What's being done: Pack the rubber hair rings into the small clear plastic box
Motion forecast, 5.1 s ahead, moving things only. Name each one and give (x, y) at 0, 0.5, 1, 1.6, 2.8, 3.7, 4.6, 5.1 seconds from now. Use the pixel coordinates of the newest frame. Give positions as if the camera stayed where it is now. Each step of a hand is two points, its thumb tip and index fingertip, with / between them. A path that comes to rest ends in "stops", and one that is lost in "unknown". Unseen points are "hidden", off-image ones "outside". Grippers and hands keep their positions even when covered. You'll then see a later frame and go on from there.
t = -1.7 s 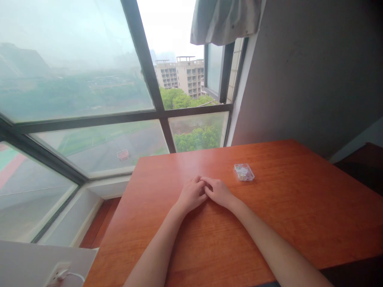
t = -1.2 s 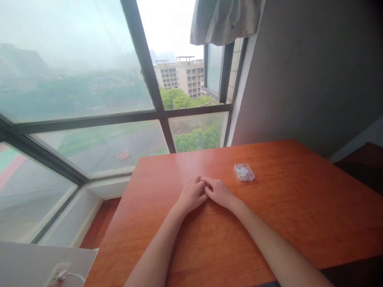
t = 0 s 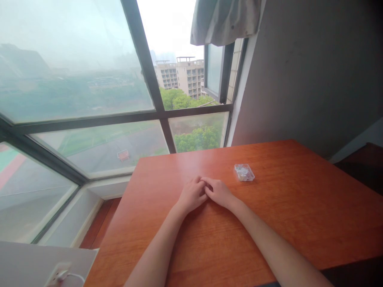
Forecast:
clear plastic box base: (244, 174) (244, 174) (244, 174) (244, 174) (244, 174) (205, 181) stops
clear plastic box lid: (244, 171) (244, 171) (244, 171) (244, 171) (244, 171) (205, 178) stops
left hand: (205, 194)/(207, 190) (205, 194)/(207, 190) (205, 194)/(206, 190) (206, 194)/(206, 190) (210, 196)/(209, 188) (204, 191)/(203, 175) (206, 192)/(202, 171) (206, 192)/(202, 171)
right hand: (206, 188)/(199, 182) (206, 188)/(199, 181) (206, 188)/(199, 181) (206, 188)/(199, 181) (229, 171)/(227, 165) (206, 186)/(212, 173) (205, 187)/(214, 179) (206, 185)/(214, 179)

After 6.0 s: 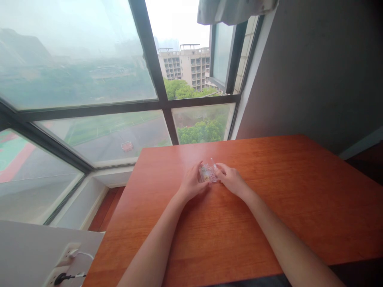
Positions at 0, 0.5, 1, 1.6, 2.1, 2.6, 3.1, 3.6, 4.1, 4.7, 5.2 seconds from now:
clear plastic box base: (206, 174) (194, 172) (168, 171) (174, 168) (173, 164) (187, 164) (201, 169) stops
bunch of rubber hair rings: (205, 175) (192, 174) (166, 173) (177, 174) (172, 171) (172, 171) (172, 171) (172, 171) (172, 171) (177, 174) (183, 173)
left hand: (210, 184)/(203, 161) (197, 182)/(193, 163) (167, 180)/(171, 162) (173, 176)/(174, 157) (176, 170)/(171, 155) (189, 172)/(183, 153) (199, 177)/(194, 162) (200, 170)/(194, 157) (201, 164)/(194, 153) (179, 178)/(181, 172) (182, 173)/(185, 170)

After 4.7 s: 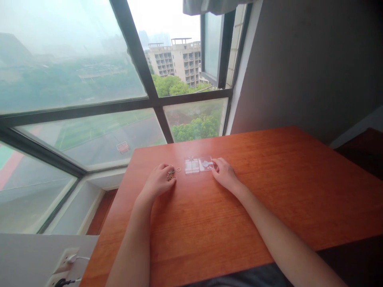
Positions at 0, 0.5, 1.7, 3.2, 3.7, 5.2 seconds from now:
left hand: (174, 177)/(176, 171) (176, 172)/(179, 169) (200, 184)/(198, 189) (204, 187)/(206, 184) stops
right hand: (214, 168)/(211, 162) (213, 169)/(209, 163) (207, 177)/(209, 182) (205, 182)/(207, 184) stops

